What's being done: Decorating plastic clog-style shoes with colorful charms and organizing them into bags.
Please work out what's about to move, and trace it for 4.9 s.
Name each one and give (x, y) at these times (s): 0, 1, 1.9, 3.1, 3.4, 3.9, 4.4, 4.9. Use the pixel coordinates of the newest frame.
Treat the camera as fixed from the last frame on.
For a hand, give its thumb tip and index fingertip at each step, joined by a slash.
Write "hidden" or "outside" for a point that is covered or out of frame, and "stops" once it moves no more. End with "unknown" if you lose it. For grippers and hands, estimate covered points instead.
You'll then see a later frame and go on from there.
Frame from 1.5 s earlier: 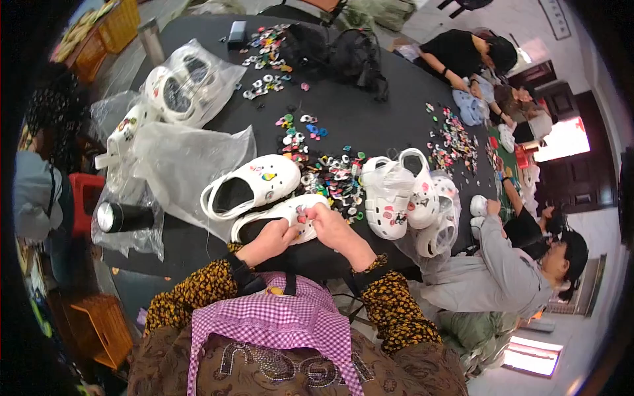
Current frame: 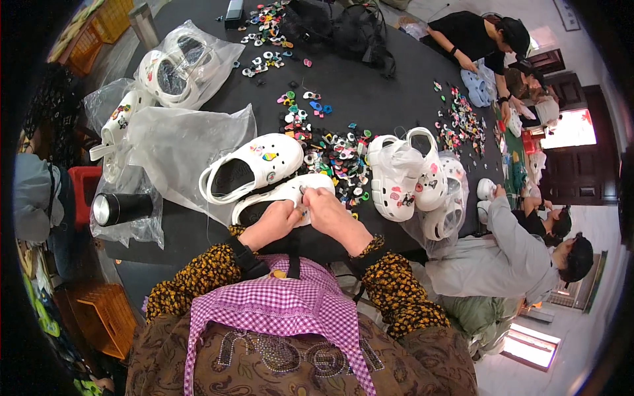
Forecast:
left hand: (299, 212)/(290, 217) (273, 214)/(272, 208) (287, 207)/(281, 211) (293, 211)/(286, 209) (293, 210)/(286, 209) (294, 209)/(286, 210) (295, 210)/(290, 208) (296, 210)/(292, 207)
right hand: (314, 205)/(308, 200) (341, 201)/(341, 199) (338, 225)/(341, 218) (319, 191)/(320, 187) (318, 194)/(319, 189) (318, 185)/(319, 181) stops

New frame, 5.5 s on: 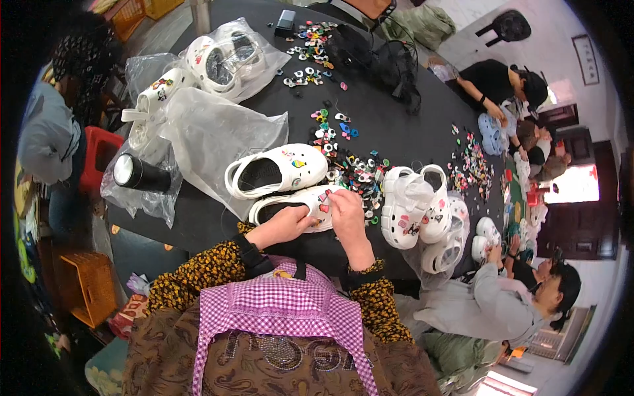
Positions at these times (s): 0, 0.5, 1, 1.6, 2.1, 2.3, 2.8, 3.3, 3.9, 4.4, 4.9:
left hand: (314, 221)/(301, 221) (317, 222)/(306, 224) (317, 222)/(307, 221) (317, 220)/(310, 220) (315, 221)/(311, 220) (315, 221)/(311, 220) (316, 223)/(308, 222) (315, 223)/(305, 224) (317, 218)/(308, 226) (313, 222)/(323, 211) (310, 211)/(315, 210)
right hand: (333, 202)/(332, 196) (338, 211)/(329, 198) (329, 212)/(324, 201) (351, 209)/(343, 196) (345, 211)/(335, 203) (343, 212)/(334, 204) (337, 215)/(328, 204) (332, 216)/(327, 215) (331, 216)/(324, 210) (323, 212)/(321, 204) (321, 214)/(318, 206)

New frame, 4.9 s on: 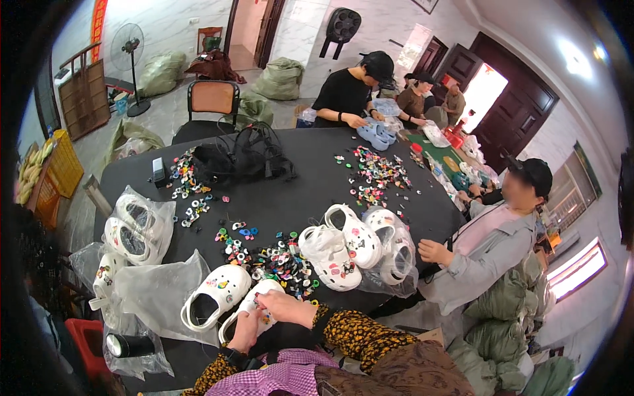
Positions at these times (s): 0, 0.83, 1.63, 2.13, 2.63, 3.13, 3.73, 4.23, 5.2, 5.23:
small white round charm: hidden hidden hidden hidden (245, 256) (248, 254) (230, 266) (227, 270) (231, 252) (230, 251)
left hand: (258, 311)/(263, 307) (228, 311)/(235, 314) (216, 290)/(223, 295) (218, 295)/(224, 298) stops
right hand: (269, 307)/(262, 303) (287, 281)/(282, 281) (266, 257)/(264, 256) (252, 250)/(247, 248) (247, 257)/(244, 252) (249, 250)/(248, 250) (233, 267)/(232, 266) (230, 270)/(228, 269) (234, 250)/(231, 248) (232, 251)/(228, 248)

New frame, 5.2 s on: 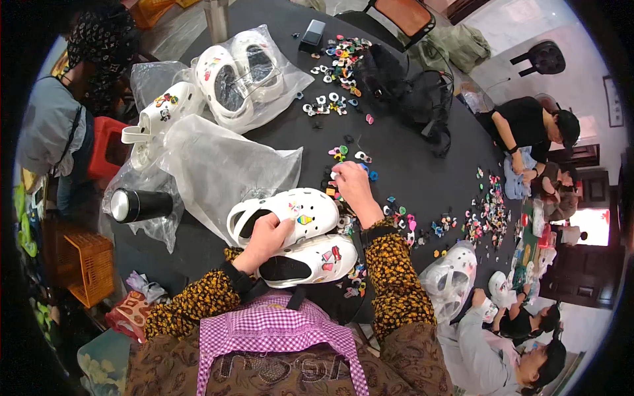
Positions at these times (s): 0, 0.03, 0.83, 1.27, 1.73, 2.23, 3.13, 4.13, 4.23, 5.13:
small black charm: hidden hidden hidden hidden hidden (325, 198) (318, 207) (309, 207) (310, 205) (317, 202)
right hand: (339, 177)/(337, 171) (336, 175)/(334, 169) (358, 183)/(357, 180) (326, 188)/(323, 186) (332, 186)/(329, 181) (329, 203)/(330, 197) (323, 214)/(321, 208) (314, 223)/(313, 218) (315, 221)/(315, 217) (316, 209)/(322, 201)

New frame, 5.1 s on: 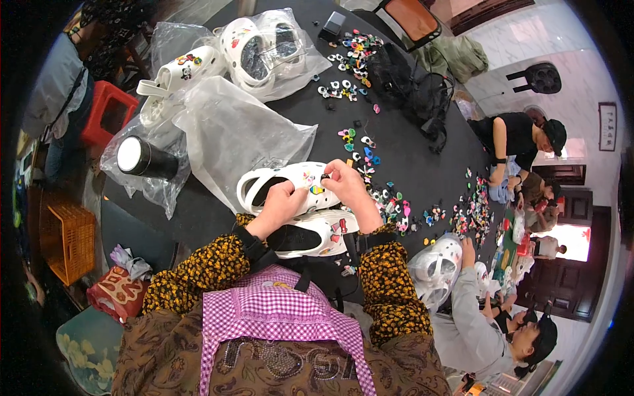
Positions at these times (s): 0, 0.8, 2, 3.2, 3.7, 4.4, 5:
left hand: (305, 190)/(302, 190) (299, 189)/(297, 195) (292, 183)/(293, 188) (292, 184)/(293, 187) stops
right hand: (323, 184)/(330, 177) (386, 211)/(387, 206) (377, 227)/(380, 227) (389, 211)/(392, 206) (384, 197)/(387, 190) (383, 204)/(384, 198) (388, 209)/(382, 203)

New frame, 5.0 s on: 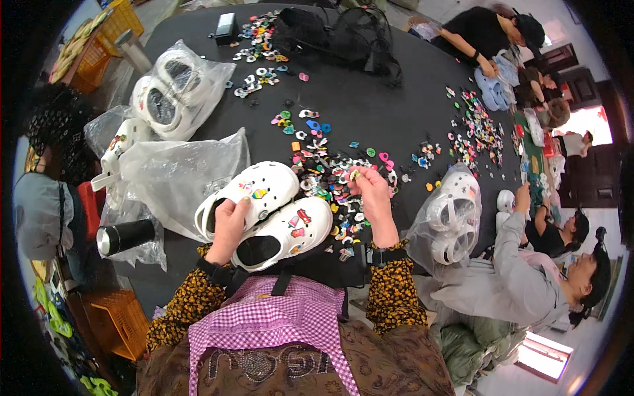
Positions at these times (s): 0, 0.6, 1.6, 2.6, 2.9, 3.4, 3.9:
green and white charm: (355, 175) (270, 177) (269, 181) (264, 185) (263, 183) (261, 177) hidden
left hand: (246, 199)/(252, 199) (254, 202)/(260, 203) (259, 201)/(260, 203) (258, 201)/(258, 211) (257, 197)/(257, 206) (214, 201)/(218, 198) (173, 210)/(169, 205)
right hand: (358, 174)/(350, 170) (275, 174)/(274, 171) (277, 180)/(278, 179) (282, 196)/(273, 191) (282, 191)/(271, 188) (288, 205)/(277, 195) (256, 226)/(247, 216)

